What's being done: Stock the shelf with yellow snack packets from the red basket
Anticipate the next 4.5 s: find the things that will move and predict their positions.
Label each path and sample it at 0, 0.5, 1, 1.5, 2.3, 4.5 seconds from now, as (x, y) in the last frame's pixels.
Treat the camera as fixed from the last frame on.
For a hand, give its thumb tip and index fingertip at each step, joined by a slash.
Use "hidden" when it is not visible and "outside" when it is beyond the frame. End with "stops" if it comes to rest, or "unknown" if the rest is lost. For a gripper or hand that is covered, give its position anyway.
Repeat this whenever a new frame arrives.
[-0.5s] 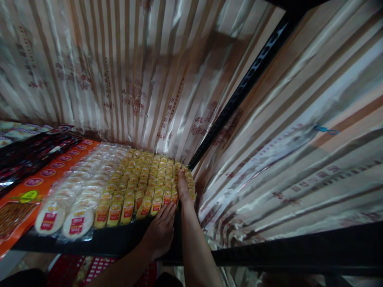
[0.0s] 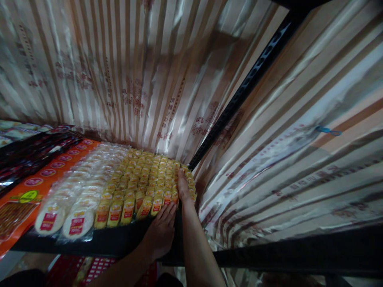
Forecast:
right hand: (181, 170)/(177, 167) (181, 170)/(176, 168) (179, 169)/(177, 165) (199, 193)/(205, 188) (185, 191)/(191, 186) unknown

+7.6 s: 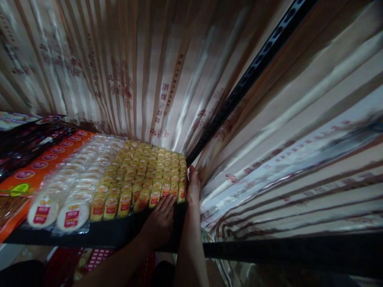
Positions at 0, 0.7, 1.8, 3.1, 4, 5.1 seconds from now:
left hand: (171, 219)/(178, 205) (172, 219)/(178, 204) (171, 220)/(176, 211) (137, 227)/(145, 206) (140, 223)/(145, 203) (140, 225)/(146, 208)
right hand: (194, 174)/(192, 168) (182, 195)/(191, 188) (182, 193)/(187, 188) (156, 216)/(152, 201) (156, 215)/(153, 200) (176, 210)/(182, 198)

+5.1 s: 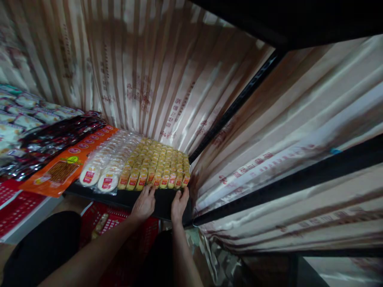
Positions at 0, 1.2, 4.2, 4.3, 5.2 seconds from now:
left hand: (152, 197)/(157, 187) (156, 198)/(160, 188) (118, 238)/(123, 235) (115, 240)/(119, 233) (106, 234)/(112, 237)
right hand: (180, 191)/(184, 185) (186, 176)/(188, 174) (125, 234)/(120, 229) (125, 234)/(121, 229) (126, 243)/(124, 236)

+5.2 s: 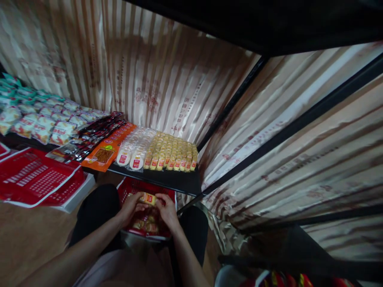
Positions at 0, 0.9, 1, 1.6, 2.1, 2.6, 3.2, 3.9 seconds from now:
yellow snack packet with red label: (148, 199) (174, 186) (177, 188) (171, 174) (167, 164) stops
left hand: (144, 194)/(147, 196) (179, 179)/(173, 183) (181, 179)/(175, 182) (170, 172)/(168, 167) (163, 171)/(167, 166) (162, 174)/(167, 166) (164, 173)/(169, 165) (167, 174)/(169, 167)
right hand: (157, 200)/(155, 196) (176, 189)/(175, 186) (179, 190)/(177, 187) (172, 178)/(172, 175) (169, 169)/(169, 168) (170, 167)/(170, 166) (174, 171)/(174, 162) (173, 172)/(173, 164)

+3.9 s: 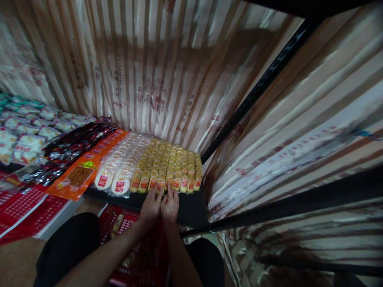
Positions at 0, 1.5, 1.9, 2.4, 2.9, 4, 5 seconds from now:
yellow snack packet with red label: (161, 184) (163, 183) (163, 183) (164, 183) (164, 183) (169, 183) (169, 183)
left hand: (160, 198)/(163, 188) (160, 191)/(163, 183) (159, 190)/(162, 182) (160, 190)/(163, 182) (159, 191)/(164, 181) (162, 194)/(167, 186) (164, 222)/(174, 215)
right hand: (168, 195)/(168, 183) (167, 196)/(168, 183) (168, 197)/(169, 182) (167, 196)/(170, 184) (167, 197)/(170, 183) (173, 197)/(176, 183) (181, 201)/(182, 187)

